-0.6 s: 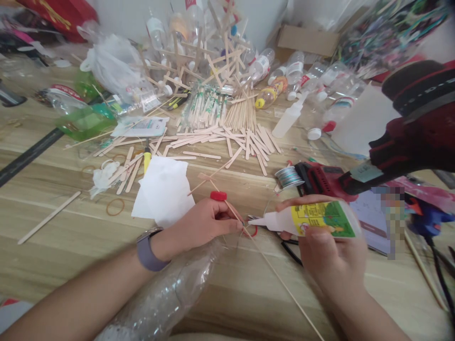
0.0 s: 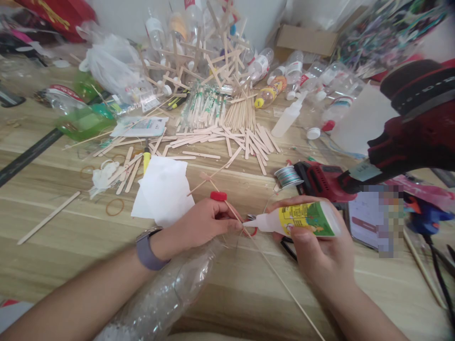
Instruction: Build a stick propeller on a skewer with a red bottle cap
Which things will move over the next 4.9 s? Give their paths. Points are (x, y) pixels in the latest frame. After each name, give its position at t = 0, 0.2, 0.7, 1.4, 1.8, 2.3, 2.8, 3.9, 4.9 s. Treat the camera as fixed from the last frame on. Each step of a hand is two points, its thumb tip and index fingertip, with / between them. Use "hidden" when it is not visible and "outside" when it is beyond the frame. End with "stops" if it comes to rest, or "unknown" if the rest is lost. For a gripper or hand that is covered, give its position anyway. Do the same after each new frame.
right hand: (288, 225)/(287, 206) (284, 225)/(286, 206) (281, 229)/(283, 209) (285, 233)/(285, 211) (283, 233)/(284, 212) (282, 231)/(284, 212) (281, 230)/(285, 211) (291, 223)/(291, 208) (285, 227)/(287, 211)

